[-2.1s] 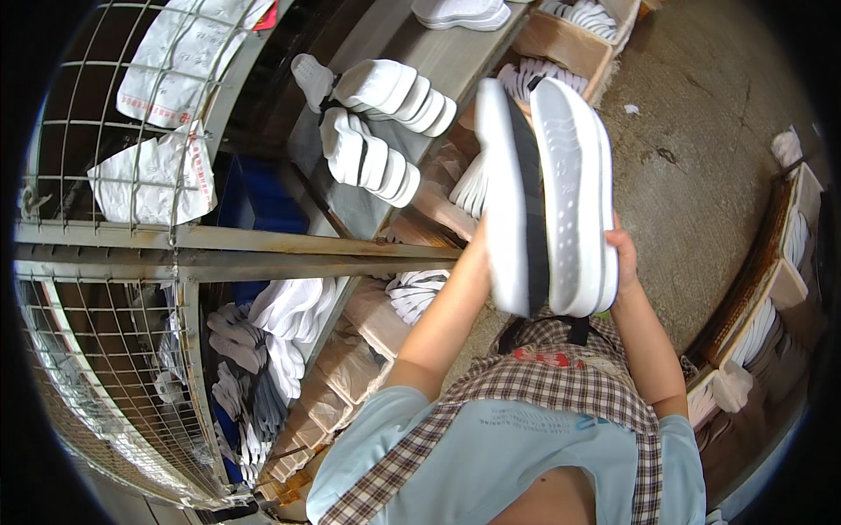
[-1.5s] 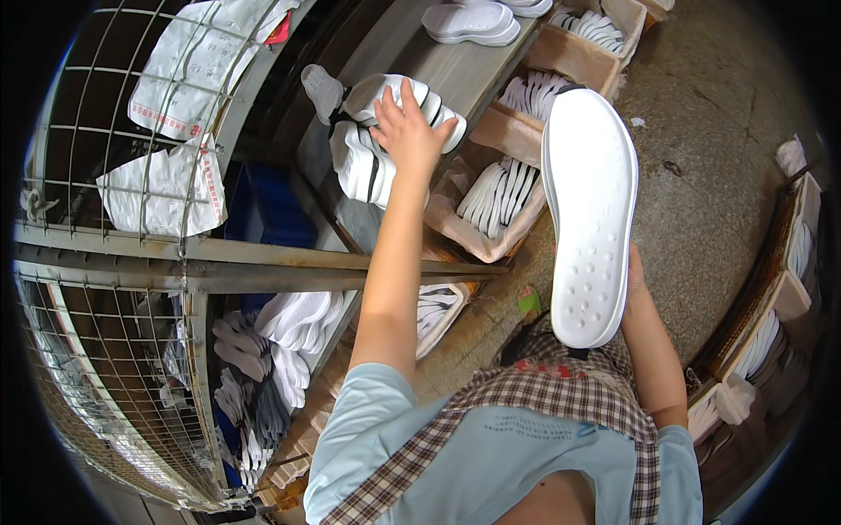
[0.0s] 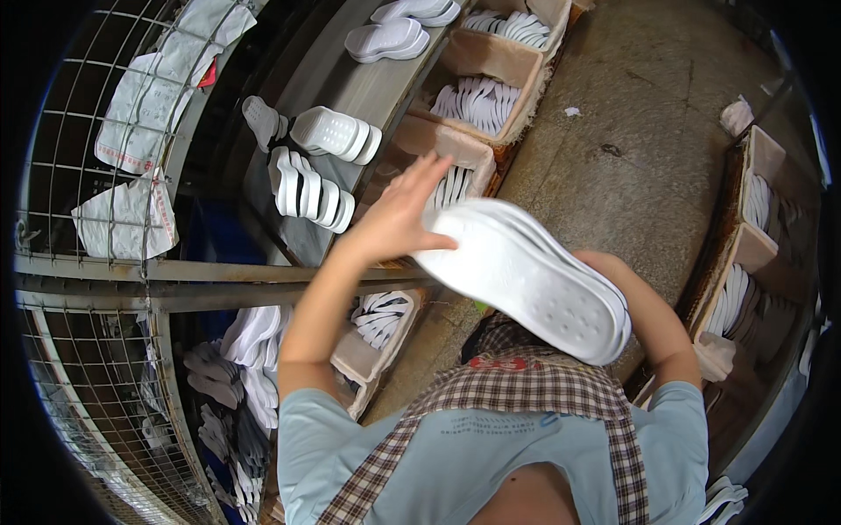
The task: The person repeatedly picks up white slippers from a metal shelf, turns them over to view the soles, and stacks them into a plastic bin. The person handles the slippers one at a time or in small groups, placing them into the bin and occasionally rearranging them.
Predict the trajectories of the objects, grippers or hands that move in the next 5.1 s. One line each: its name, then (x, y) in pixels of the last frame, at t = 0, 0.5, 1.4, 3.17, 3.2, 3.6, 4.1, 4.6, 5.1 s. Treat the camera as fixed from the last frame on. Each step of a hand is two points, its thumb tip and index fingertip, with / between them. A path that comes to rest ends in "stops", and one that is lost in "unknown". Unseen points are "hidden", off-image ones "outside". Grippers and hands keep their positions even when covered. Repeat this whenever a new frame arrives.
stack of white shoe soles with black bottoms: (523, 278) (543, 307) (402, 169) (407, 180) stops
stack of white shoe soles with black bottoms: (264, 121) (264, 121) hidden (267, 122) (271, 125) (289, 93) (333, 32) (589, 178) (554, 204)
left hand: (450, 246)/(443, 157) (472, 332)/(494, 291) (388, 189)/(378, 170) (260, 118)/(257, 122) (261, 127)/(259, 131) (270, 140)/(276, 139) (311, 66)/(327, 63) (528, 245)/(539, 217) (534, 175)/(550, 184)
right hand: (560, 259)/(546, 272) (553, 301)/(538, 315) (578, 329)/(578, 333) (596, 302)/(595, 302) (595, 303)/(594, 303) (564, 303)/(567, 301) (527, 176)/(534, 165) (629, 202)/(583, 176) (600, 196)/(567, 183)

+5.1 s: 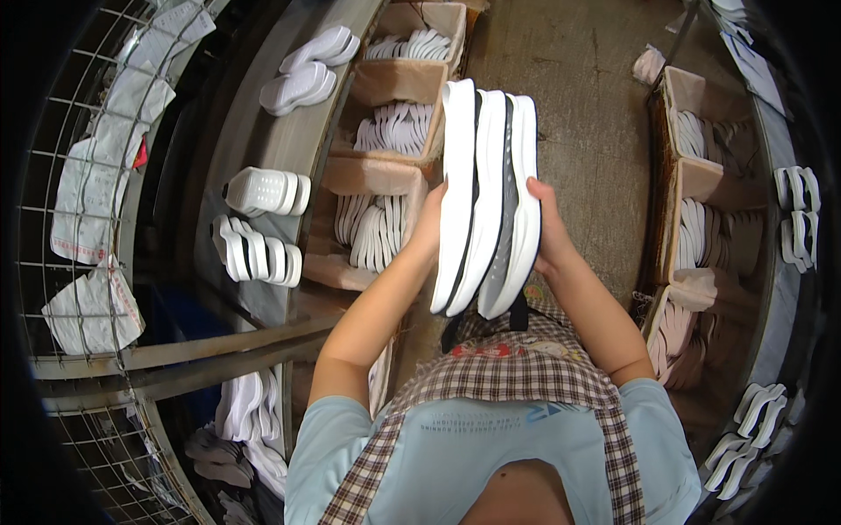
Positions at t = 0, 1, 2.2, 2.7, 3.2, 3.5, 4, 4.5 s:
stack of white shoe soles with black bottoms: (488, 199) (488, 228) (464, 183) (520, 165) (497, 177) (501, 177) (462, 203) (491, 217)
left hand: (461, 178)/(480, 183) (464, 207)/(489, 217) (445, 171)/(463, 163) (400, 186)/(446, 171) (394, 183)/(446, 160) (389, 185)/(432, 159) (455, 202)/(426, 193) (223, 262)/(193, 267)
right hand: (527, 177)/(494, 176) (518, 188)/(479, 198) (515, 195)/(505, 182) (561, 188)/(510, 173) (540, 211)/(491, 193) (546, 211)/(499, 191) (487, 209)/(483, 195) (517, 220)/(491, 230)

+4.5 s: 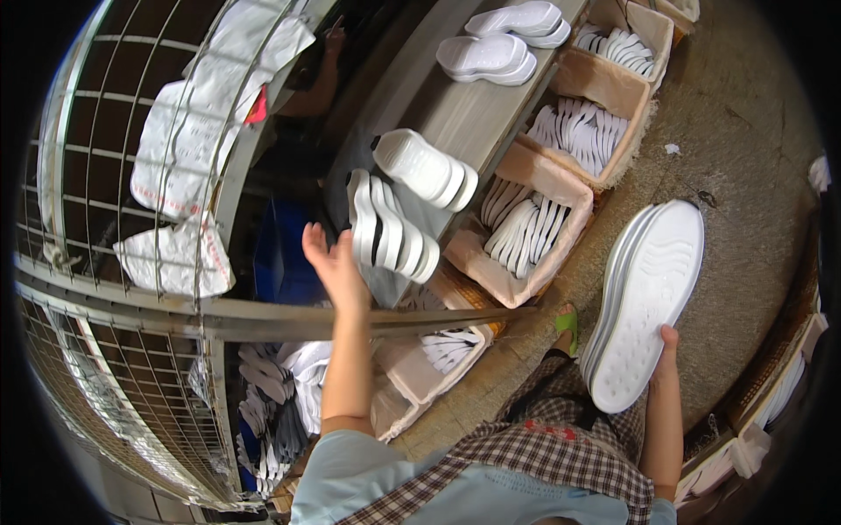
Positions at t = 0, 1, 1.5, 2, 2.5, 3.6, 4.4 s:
stack of white shoe soles with black bottoms: (644, 304) (645, 316) (661, 325) (652, 318) (557, 254) (447, 198) (454, 205)
stack of white shoe soles with black bottoms: (371, 219) (362, 210) (443, 264) (537, 261) (466, 184) (431, 235) (431, 235)
left hand: (347, 236)/(311, 226) (351, 210)/(365, 204) (413, 275)/(433, 242) (531, 260)/(524, 244) (467, 187)/(451, 175) (466, 186)/(452, 169) (469, 224)/(453, 202)
right hand: (665, 328)/(636, 312) (650, 334)/(652, 310) (666, 339)/(658, 316) (662, 351)/(647, 343) (556, 279)/(547, 281) (554, 234)/(572, 214) (570, 239)/(572, 235)

